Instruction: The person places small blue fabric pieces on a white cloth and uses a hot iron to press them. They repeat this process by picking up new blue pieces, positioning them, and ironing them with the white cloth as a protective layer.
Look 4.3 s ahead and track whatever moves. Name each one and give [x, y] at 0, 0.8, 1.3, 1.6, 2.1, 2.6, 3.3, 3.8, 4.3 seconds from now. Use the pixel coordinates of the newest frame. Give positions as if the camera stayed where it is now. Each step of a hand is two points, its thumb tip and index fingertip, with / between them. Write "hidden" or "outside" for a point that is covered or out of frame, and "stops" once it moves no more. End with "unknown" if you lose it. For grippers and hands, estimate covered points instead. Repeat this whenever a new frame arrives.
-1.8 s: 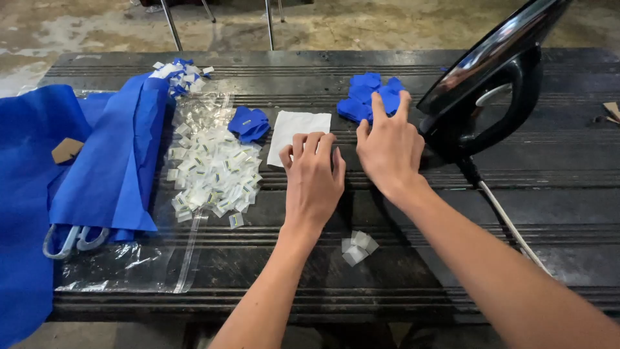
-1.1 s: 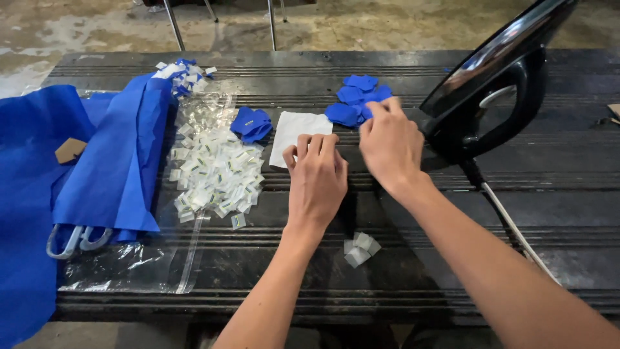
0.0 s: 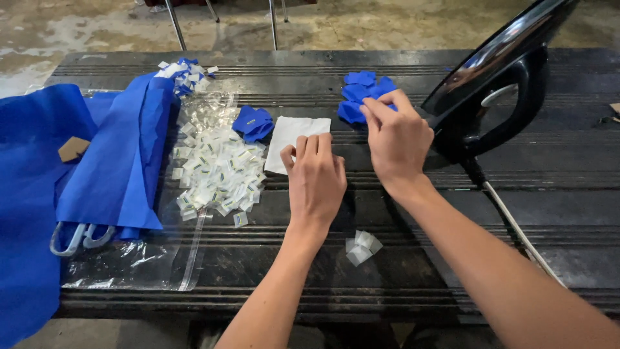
small blue fabric piece: hidden [361, 141] [369, 122] stops
left hand: [329, 155]/[331, 143] [341, 161]/[357, 162] [341, 160]/[359, 166] [338, 161]/[357, 163] [342, 161]/[356, 164] [346, 164]/[356, 166] [348, 164]/[354, 163] [342, 159]/[355, 156] [281, 154]/[291, 141]
right hand: [366, 110]/[366, 101] [371, 154]/[371, 151] [380, 139]/[373, 127] [369, 161]/[367, 150] [364, 162]/[370, 154] [366, 162]/[368, 153] [366, 165]/[371, 154] [373, 157]/[371, 149] [368, 162]/[370, 155]

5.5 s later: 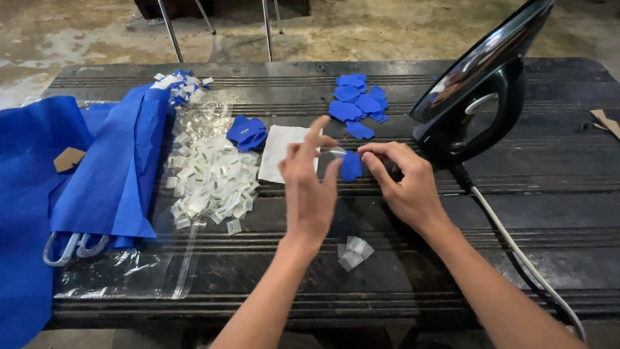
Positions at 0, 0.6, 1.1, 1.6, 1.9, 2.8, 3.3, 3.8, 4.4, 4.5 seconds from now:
small translucent transfer label: [335, 151] [357, 157] [359, 158] [354, 157] [355, 157] [349, 161] stops
left hand: [338, 161]/[326, 118] [358, 171]/[355, 134] [357, 164]/[349, 135] [347, 161]/[336, 137] [347, 159]/[335, 135] [341, 160]/[325, 137] [346, 161]/[330, 137] [343, 172]/[333, 140] stops
right hand: [365, 153]/[359, 152] [363, 161]/[363, 161] [364, 155]/[365, 156] [362, 158]/[361, 158] [358, 161]/[360, 156] [353, 172]/[358, 158] [354, 176]/[353, 166] [356, 167]/[353, 162] [351, 169]/[350, 154] [352, 168]/[350, 154]

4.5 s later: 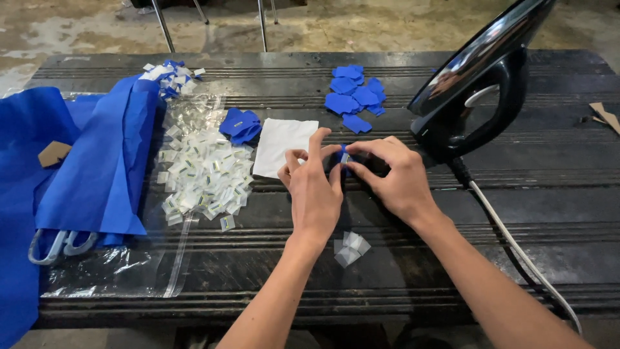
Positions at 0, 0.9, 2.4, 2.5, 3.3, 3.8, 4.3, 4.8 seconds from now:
white cloth: [286, 149] [286, 149] [286, 149] [286, 149] [286, 149] [286, 149] [289, 149] [299, 146]
left hand: [337, 169]/[331, 133] [337, 168]/[331, 133] [337, 168]/[333, 139] [338, 169]/[334, 139] [339, 169]/[333, 138] [339, 167]/[332, 136] [316, 164]/[305, 153] [318, 148]/[319, 139]
right hand: [349, 162]/[347, 148] [348, 163]/[347, 148] [347, 163]/[347, 145] [346, 162]/[347, 144] [347, 163]/[347, 144] [353, 166]/[353, 141] [355, 158]/[358, 139] [359, 153]/[356, 161]

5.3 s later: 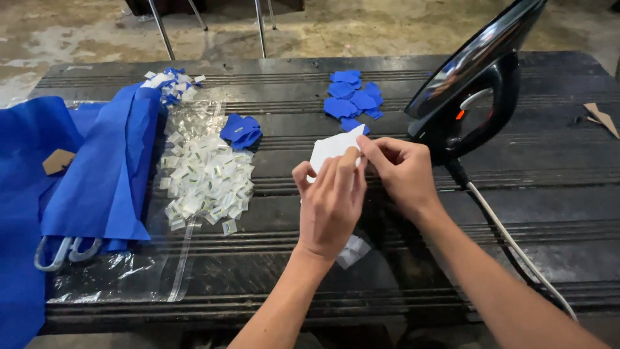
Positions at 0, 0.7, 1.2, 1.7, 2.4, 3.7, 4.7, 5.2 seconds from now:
black electric iron: [466, 88] [466, 88] [466, 88] [466, 88] [426, 105] [425, 174] [422, 172] [443, 93]
white cloth: [336, 157] [348, 171] stops
left hand: [361, 165]/[361, 154] [315, 163]/[321, 150] [303, 168]/[308, 155] [301, 169]/[302, 161] [296, 168]/[294, 163] [312, 161]/[301, 157] stops
right hand: [360, 141]/[354, 154] [376, 145]/[377, 151] [401, 138]/[392, 144] [472, 112]/[513, 127] [438, 87]/[450, 92] [395, 148]/[425, 148] [392, 144]/[421, 149] [472, 54]/[480, 86]

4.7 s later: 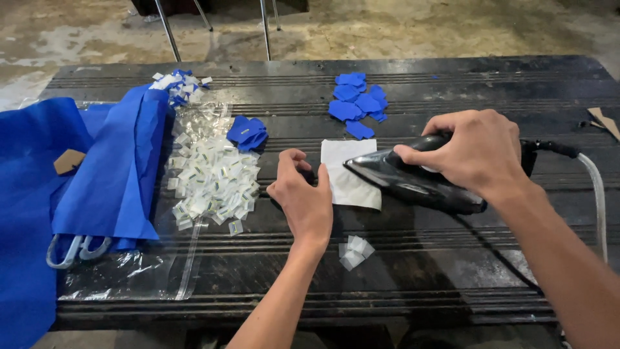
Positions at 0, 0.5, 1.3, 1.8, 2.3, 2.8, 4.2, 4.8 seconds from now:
black electric iron: [426, 174] [448, 97] [463, 89] stops
white cloth: [351, 174] [351, 174] [351, 174] [351, 174] [350, 163] [347, 153] [306, 156] [303, 163]
left hand: [322, 166]/[308, 160] [321, 165]/[308, 162] [320, 174]/[317, 158] [364, 220]/[366, 177] [353, 191]/[358, 179] [338, 161]/[340, 157] [312, 173]/[317, 173] [339, 169]/[342, 144]
right hand: [397, 147]/[425, 152] [476, 59]/[484, 91] [510, 79]/[495, 96] [506, 119]/[525, 132] [402, 160]/[401, 154] [378, 169]/[371, 165] [353, 174]/[356, 174] [351, 182]/[360, 172]

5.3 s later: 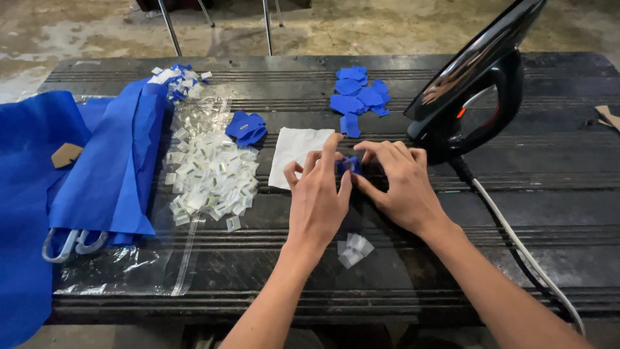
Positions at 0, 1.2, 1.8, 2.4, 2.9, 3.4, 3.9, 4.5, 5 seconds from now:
small translucent transfer label: [349, 166] [352, 166] [353, 166] [353, 171] [352, 183] [355, 202] [375, 218] stops
left hand: [346, 175]/[341, 137] [331, 181]/[332, 136] [331, 182]/[332, 135] [332, 181]/[332, 134] [331, 182]/[332, 135] [325, 180]/[333, 136] [322, 179]/[340, 137] [327, 173]/[339, 164] [333, 178]/[352, 172]
right hand: [351, 179]/[356, 151] [351, 177]/[353, 155] [353, 178]/[353, 155] [358, 176]/[356, 162] [370, 173]/[361, 162] [351, 197]/[359, 203] [367, 173]/[364, 163] [359, 172]/[360, 165] [358, 173]/[362, 164]

